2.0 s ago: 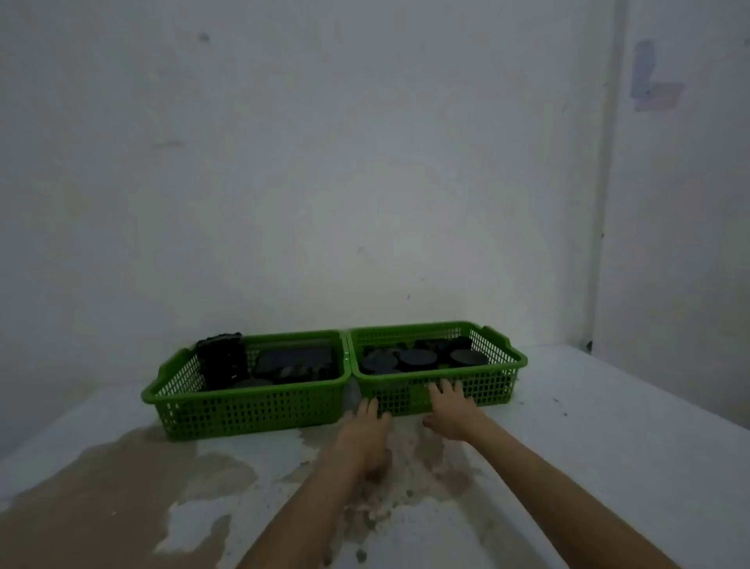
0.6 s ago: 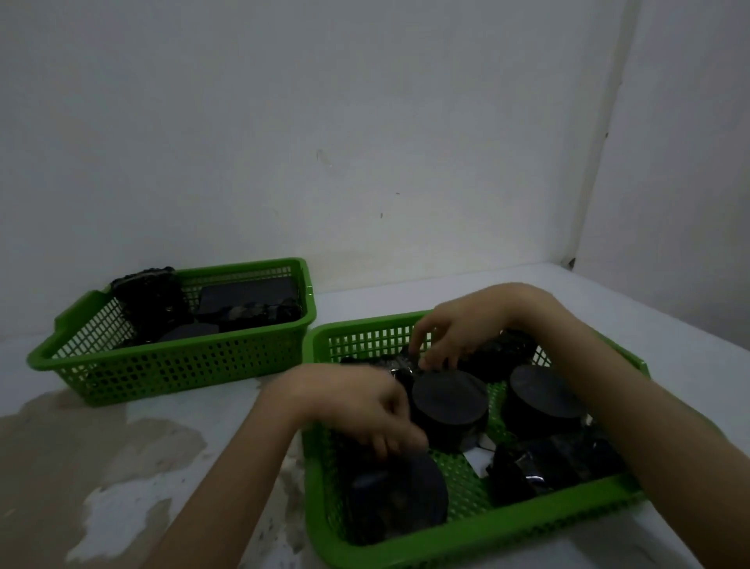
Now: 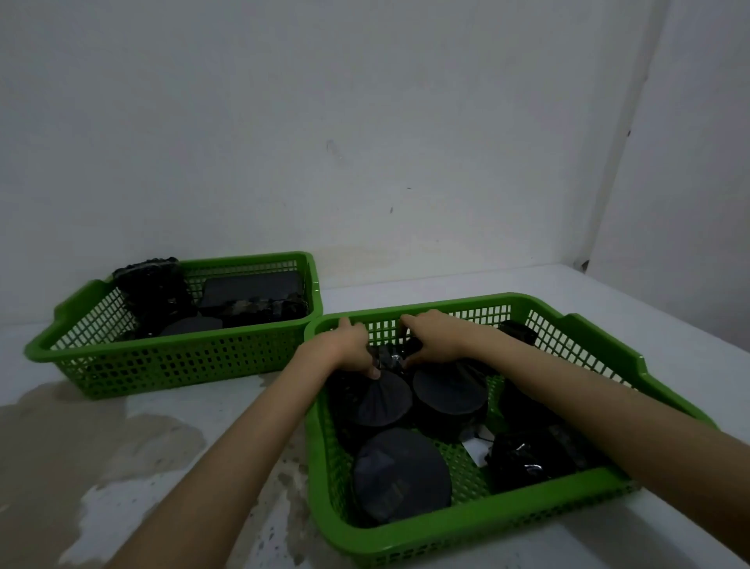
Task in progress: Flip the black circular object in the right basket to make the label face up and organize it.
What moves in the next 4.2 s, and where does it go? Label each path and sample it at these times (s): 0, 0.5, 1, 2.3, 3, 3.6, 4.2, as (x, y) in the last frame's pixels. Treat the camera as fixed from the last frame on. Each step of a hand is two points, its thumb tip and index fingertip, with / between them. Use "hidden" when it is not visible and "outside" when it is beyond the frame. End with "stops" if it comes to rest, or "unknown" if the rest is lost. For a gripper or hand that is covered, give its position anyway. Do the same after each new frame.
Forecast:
small oblong black package labeled A: (389, 355) (385, 363) (389, 364) (405, 369) stops
oblong black package labeled A: (504, 340) (504, 340) (504, 340) (486, 328) (488, 345) stops
round black package labeled A: (527, 401) (527, 401) (527, 401) (527, 401) (527, 401) (546, 378) (532, 357)
left hand: (380, 373)/(358, 333) (367, 361)/(360, 341) (379, 359)/(361, 342) (463, 340)/(442, 283) (462, 353)/(423, 364) (500, 356)/(482, 345) (527, 382)/(516, 315)
right hand: (400, 363)/(405, 332) (397, 362)/(412, 360) (400, 382)/(401, 357) (463, 306)/(467, 306) (483, 352)/(467, 327) (510, 373)/(524, 367) (514, 345)/(504, 334)

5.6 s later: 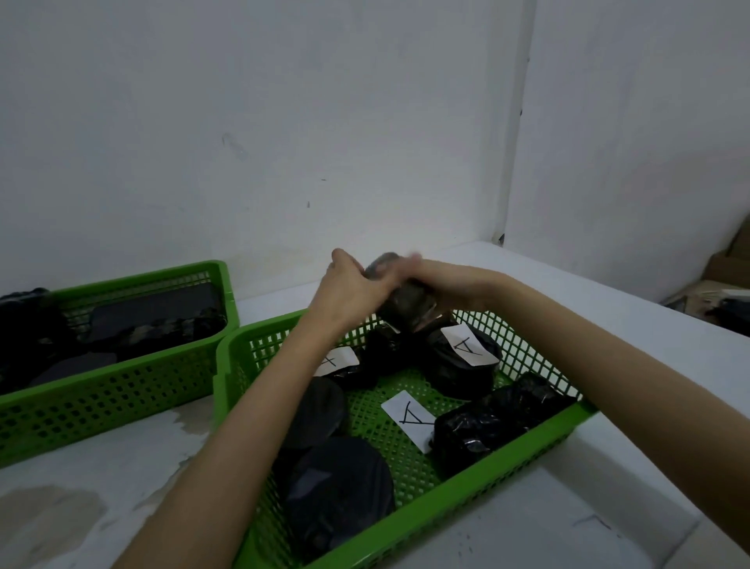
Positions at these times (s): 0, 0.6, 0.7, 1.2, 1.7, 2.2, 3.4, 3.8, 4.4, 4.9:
round black package labeled A: (401, 293) (386, 369) (390, 388) (401, 389) (393, 396) stops
round black package labeled A: (314, 413) (314, 413) (314, 413) (319, 405) (324, 334) (311, 392) (337, 365) (319, 396) (314, 413) (294, 413)
left hand: (410, 247)/(371, 268) (382, 309)/(360, 348) (384, 319)/(360, 362) (358, 418)/(296, 412) (345, 335)/(288, 303) (319, 439)/(275, 376) (288, 401)/(289, 398) (299, 414)/(291, 387) (304, 430)/(291, 390) (294, 424)/(268, 435)
right hand: (372, 280)/(368, 285) (420, 400)/(367, 319) (423, 408)/(372, 331) (389, 380)/(354, 329) (350, 296)/(343, 302) (361, 384)/(330, 354) (355, 383)/(333, 324) (341, 421)/(301, 349) (323, 419)/(327, 383) (333, 485)/(351, 457)

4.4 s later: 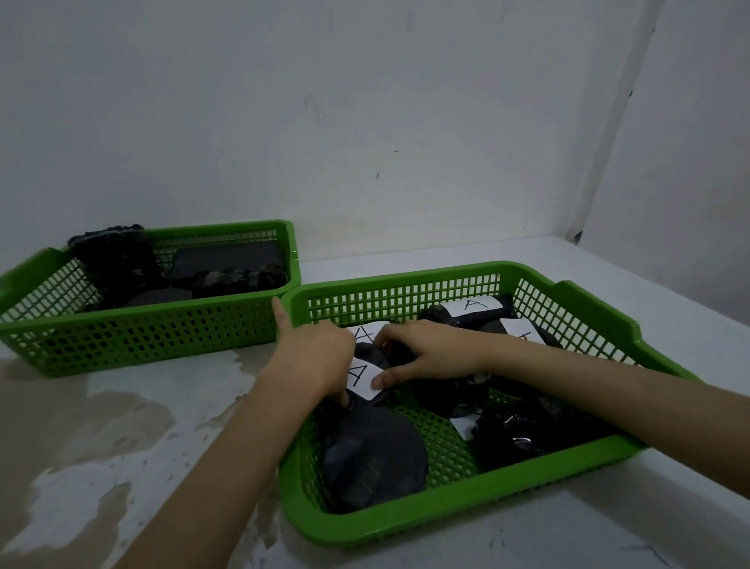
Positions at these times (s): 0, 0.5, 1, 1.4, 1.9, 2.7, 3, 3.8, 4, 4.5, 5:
green plastic basket (A packages): (463, 399) (463, 399) (463, 399) (463, 399) (463, 399) (463, 399) (463, 399) (463, 399) (463, 411) (433, 284) (411, 274)
round black package labeled A: (363, 378) (348, 268) stops
wide round black package labeled A: (373, 458) (366, 455) (405, 402) (428, 444) (427, 429) (384, 457) (384, 458) (367, 284) stops
long glossy black package labeled A: (539, 431) (539, 431) (539, 431) (539, 431) (539, 431) (538, 424) (552, 414) (442, 281) stops
left hand: (349, 392)/(341, 353) (343, 384)/(319, 388) (367, 400)/(361, 391) (387, 452)/(410, 412) (397, 464)/(401, 394) (408, 410)/(442, 420) (406, 425)/(432, 417) (488, 484)/(460, 435) (436, 520)/(444, 488) (386, 316)/(409, 287) (282, 288)/(230, 270)
right hand: (369, 385)/(375, 353) (373, 449)/(391, 427) (414, 414)/(392, 355) (435, 428)/(421, 418) (436, 465)/(405, 385) (533, 425)/(459, 398) (540, 439)/(478, 381) (546, 474)/(501, 429) (568, 472)/(541, 463) (486, 304)/(469, 294) (397, 282)/(407, 252)

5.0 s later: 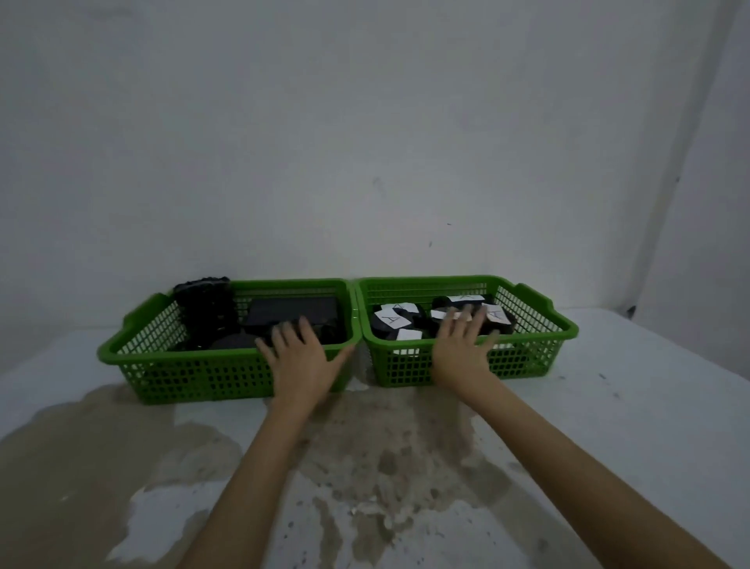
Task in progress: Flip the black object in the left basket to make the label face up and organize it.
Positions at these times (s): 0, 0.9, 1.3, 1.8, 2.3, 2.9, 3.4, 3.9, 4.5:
oblong glossy black package labeled B: hidden (304, 353) (298, 357) (289, 299) (297, 310) (299, 349) stops
long black package labeled B: (299, 333) (299, 333) (299, 333) (299, 333) (299, 333) (299, 333) (295, 329) (291, 285) (296, 312)
left hand: (347, 343)/(302, 322) (280, 354)/(271, 344) (273, 361)/(237, 323) (266, 267)/(275, 310) (278, 321)/(281, 304) (293, 333)/(282, 327) (284, 307)/(270, 314) (272, 280)/(242, 276) (278, 306)/(260, 315)
right hand: (450, 345)/(459, 317) (288, 338)/(297, 337) (308, 357)/(303, 349) (302, 317)/(300, 291) (302, 314)/(304, 300) (300, 322)/(300, 318) (312, 344)/(319, 324) (309, 257)/(332, 260) (304, 290)/(331, 297)

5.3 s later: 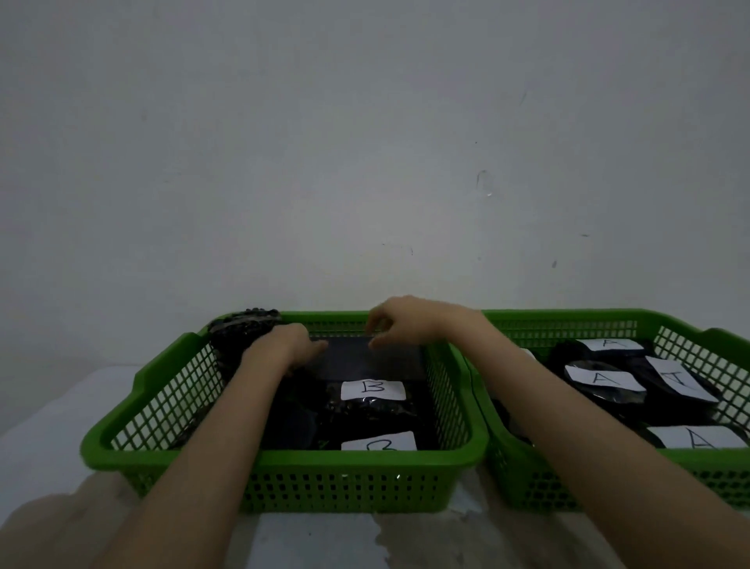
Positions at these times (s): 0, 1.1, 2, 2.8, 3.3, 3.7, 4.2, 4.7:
box-shaped black package labeled B: (361, 357) (371, 317) (356, 295) (364, 358) (293, 376) stops
tall bumpy black cylinder labeled B: (241, 337) (241, 337) (241, 337) (241, 337) (241, 337) (231, 304) (269, 310) (265, 309)
left hand: (324, 338)/(300, 356) (333, 301)/(335, 266) (298, 267)/(285, 265) (330, 342)/(322, 373) (286, 322)/(242, 282) (206, 275)/(210, 290) (245, 313)/(250, 320) (294, 298)/(272, 301)
right hand: (367, 346)/(370, 334) (380, 333)/(395, 294) (379, 289)/(395, 267) (374, 363)/(373, 333) (354, 339)/(363, 318) (290, 289)/(319, 278) (277, 338)/(313, 291) (288, 332)/(316, 304)

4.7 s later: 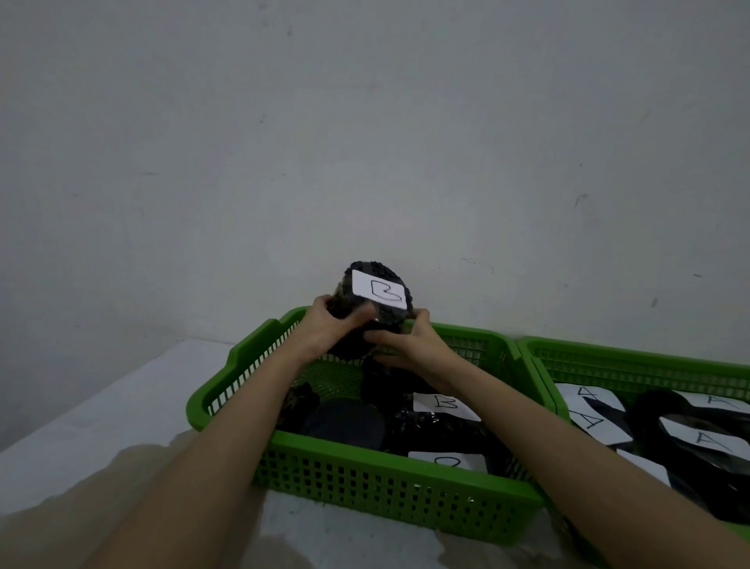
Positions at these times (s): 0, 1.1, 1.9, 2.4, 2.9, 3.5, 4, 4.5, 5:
tall bumpy black cylinder labeled B: (371, 307) (328, 334) (334, 343) stops
round black package labeled B: (343, 425) (337, 413) (389, 309) (357, 348) (344, 410) (346, 428) stops
small oblong black package labeled B: (296, 406) (296, 406) (296, 406) (296, 406) (301, 403) (307, 399) (327, 318) (337, 352) (273, 401)
left hand: (383, 301)/(349, 300) (346, 328)/(313, 372) (376, 325)/(363, 269) (301, 273)/(325, 306) (332, 338)/(317, 367) (321, 377)/(307, 370) (303, 295)/(300, 289) (245, 269)/(296, 305) (242, 273)/(284, 306)
right hand: (365, 333)/(392, 309) (351, 421)/(334, 389) (419, 268)/(399, 279) (356, 320)/(364, 321) (340, 372)/(365, 383) (330, 392)/(337, 400) (349, 322)/(349, 342) (355, 327)/(379, 318) (285, 375)/(301, 371)

